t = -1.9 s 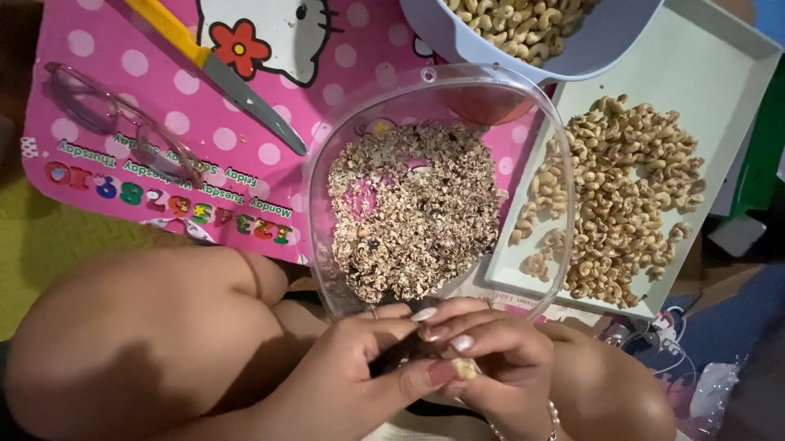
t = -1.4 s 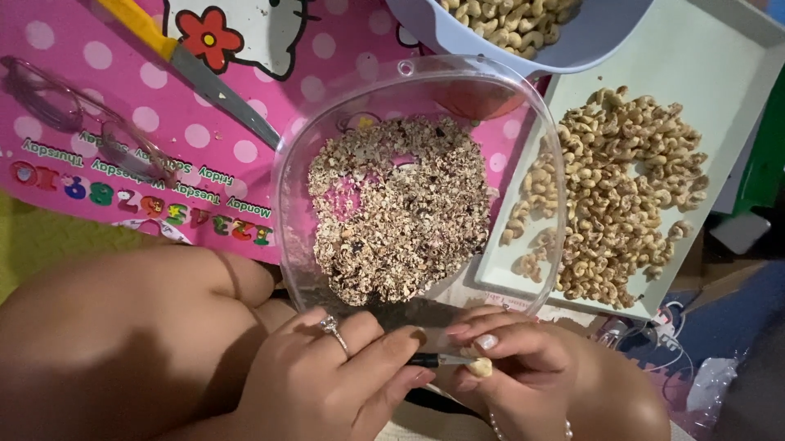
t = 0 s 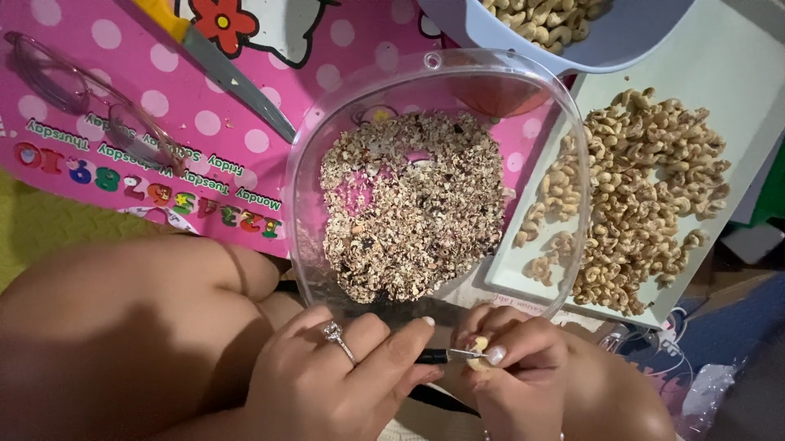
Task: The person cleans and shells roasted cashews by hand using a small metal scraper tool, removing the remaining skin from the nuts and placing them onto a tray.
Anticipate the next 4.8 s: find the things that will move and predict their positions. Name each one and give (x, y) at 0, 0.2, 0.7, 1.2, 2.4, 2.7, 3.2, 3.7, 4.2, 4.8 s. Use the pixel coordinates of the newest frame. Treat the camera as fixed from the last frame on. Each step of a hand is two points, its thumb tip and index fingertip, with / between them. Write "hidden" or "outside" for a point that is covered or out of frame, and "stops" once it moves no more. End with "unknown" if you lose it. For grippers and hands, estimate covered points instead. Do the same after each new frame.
small black-handled scraper: (439, 355) (437, 355) (438, 358) (432, 350) (434, 355) (431, 351) (426, 347) (433, 350) (420, 334) (422, 327)
left hand: (438, 370)/(426, 321) (437, 368)/(424, 320) (440, 375)/(424, 322) (432, 364)/(418, 312) (432, 370)/(418, 320) (430, 370)/(421, 313) (425, 364)/(414, 312) (428, 368)/(418, 312) (418, 349)/(406, 301) (419, 339)/(417, 294)
right hand: (470, 364)/(490, 363) (472, 364)/(494, 358) (477, 368)/(498, 360) (464, 365)/(485, 355) (465, 352)/(475, 347) (459, 352)/(472, 348) (463, 357)/(471, 349) (465, 357)/(468, 350) (475, 361)/(473, 346) outside

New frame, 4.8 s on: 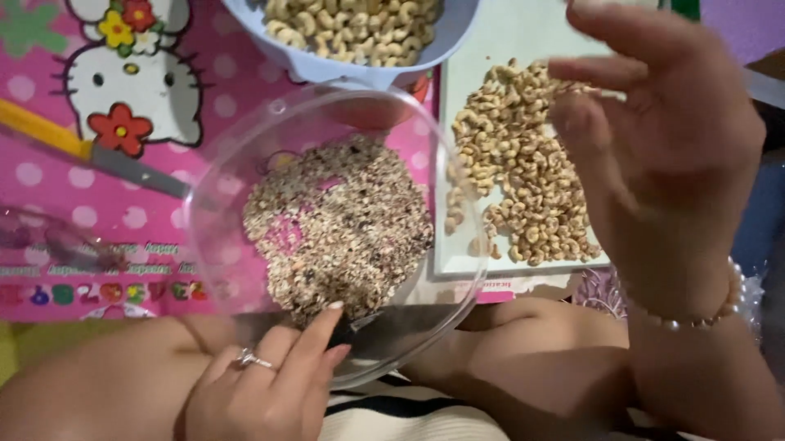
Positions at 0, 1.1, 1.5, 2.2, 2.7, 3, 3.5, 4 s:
small black-handled scraper: (342, 332) (360, 258) (360, 273) (352, 383) (353, 384) (373, 379) (368, 373) (357, 362)
cashew nut: hidden hidden hidden (507, 346) (391, 356) (405, 365) (411, 361) (404, 348)
left hand: (343, 343)/(329, 305) (369, 256)/(361, 216) (363, 280)/(358, 232) (353, 387)/(352, 323) (343, 378)/(323, 393) (368, 373)/(336, 398) (372, 367)/(334, 385) (357, 368)/(337, 345)
right hand: (547, 98)/(585, 33) (551, 237)/(553, 222) (546, 229)/(544, 224) (505, 365)/(521, 331) (392, 367)/(390, 336) (412, 375)/(402, 350) (410, 371)/(404, 353) (402, 358)/(398, 334)

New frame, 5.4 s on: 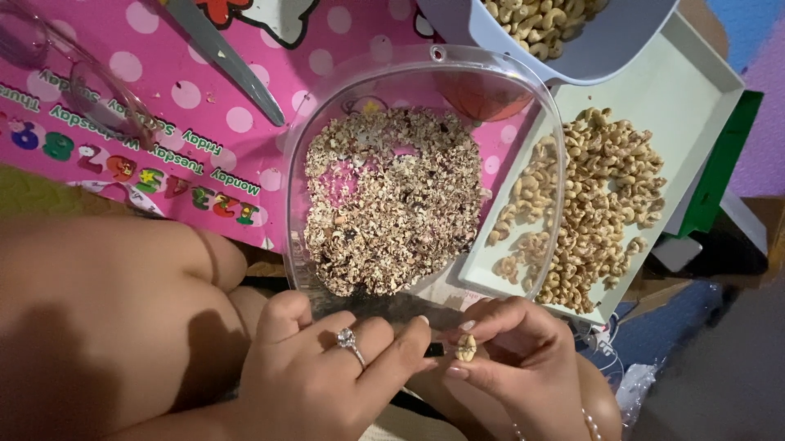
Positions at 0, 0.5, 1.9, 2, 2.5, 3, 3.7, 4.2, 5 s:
small black-handled scraper: (435, 350) (436, 355) (430, 351) (429, 350) (428, 354) (426, 356) (423, 369) (420, 360) (425, 367)
cashew nut: (466, 347) (478, 347) (464, 351) (463, 350) (463, 356) (461, 360) (460, 370) (461, 367) (470, 369)
left hand: (436, 352)/(417, 321) (436, 354)/(407, 343) (437, 351)/(394, 351) (438, 349)/(390, 354) (438, 356)/(404, 331) (431, 357)/(381, 365) (421, 371)/(370, 384) (419, 367)/(367, 378) (427, 371)/(375, 379)
right hand: (449, 366)/(467, 339) (467, 362)/(483, 332) (458, 363)/(465, 336) (456, 367)/(465, 337) (455, 365)/(459, 344) (455, 378)/(457, 347) (466, 371)/(470, 355) (462, 370)/(464, 353) (468, 376)/(467, 356)

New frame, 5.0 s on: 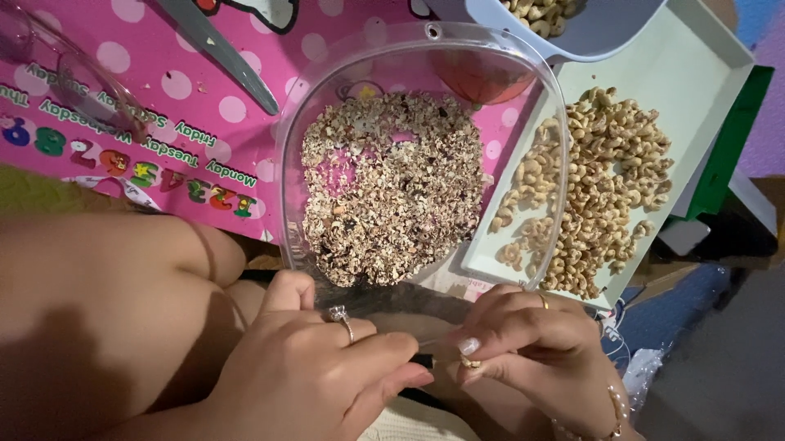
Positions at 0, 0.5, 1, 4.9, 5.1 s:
small black-handled scraper: (424, 360) (402, 338) hidden hidden (368, 267)
left hand: (427, 364)/(374, 373) (412, 336)/(359, 349) (293, 339)/(283, 340) unknown
right hand: (468, 368)/(467, 348) (458, 327)/(469, 320) (468, 273)/(461, 283) (631, 243)/(629, 241) (650, 253)/(649, 242)

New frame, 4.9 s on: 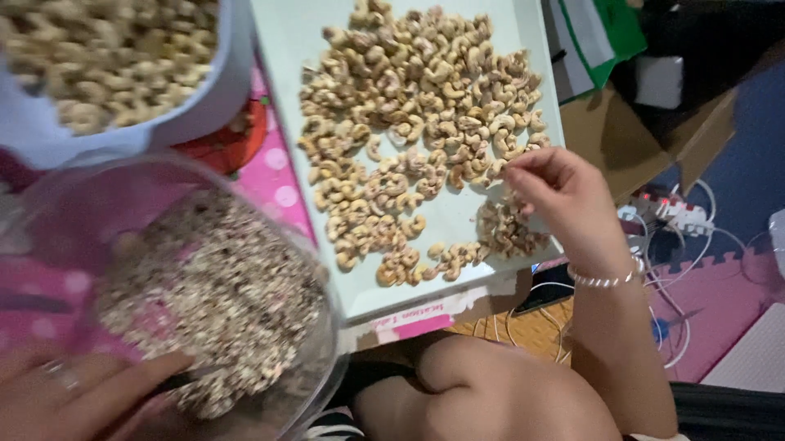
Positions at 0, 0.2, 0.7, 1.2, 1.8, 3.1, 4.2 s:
small black-handled scraper: hidden (198, 398) outside outside outside outside outside
cashew nut: hidden hidden (277, 413) outside outside outside outside
right hand: (505, 179)/(505, 177) (511, 185)/(507, 171) outside/(257, 394) outside outside outside outside

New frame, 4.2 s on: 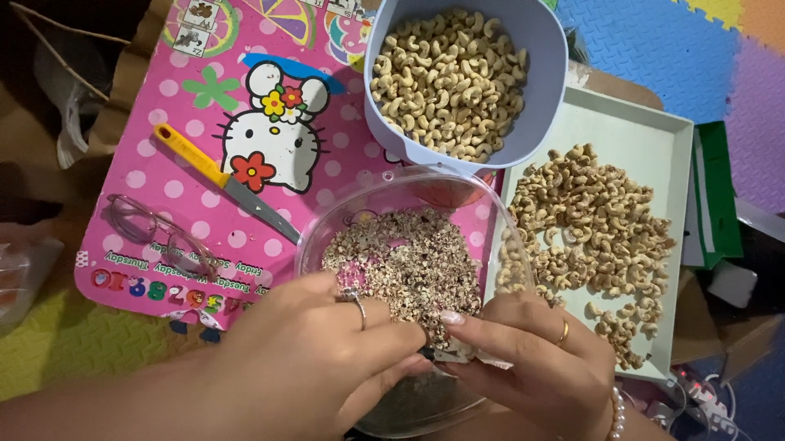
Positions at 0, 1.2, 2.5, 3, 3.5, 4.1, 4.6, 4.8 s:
small black-handled scraper: (428, 353) (435, 334) (442, 335) (449, 327) (443, 325) (440, 335) (440, 341) (440, 347)
cashew nut: (461, 347) (469, 326) (472, 326) (481, 317) (478, 315) (476, 321) (476, 329) (475, 329)
left hand: (421, 363)/(404, 347) (439, 338)/(422, 307) (437, 334)/(438, 304) (446, 323)/(444, 299) (443, 332)/(436, 302) (439, 336)/(421, 322) (435, 346)/(433, 317) (437, 352)/(428, 330)
right hand: (442, 352)/(456, 315) (447, 352)/(463, 298) (451, 340)/(459, 298) (457, 333)/(467, 288) (462, 338)/(468, 285) (461, 341)/(464, 295) (458, 347)/(472, 307) (468, 351)/(473, 307)

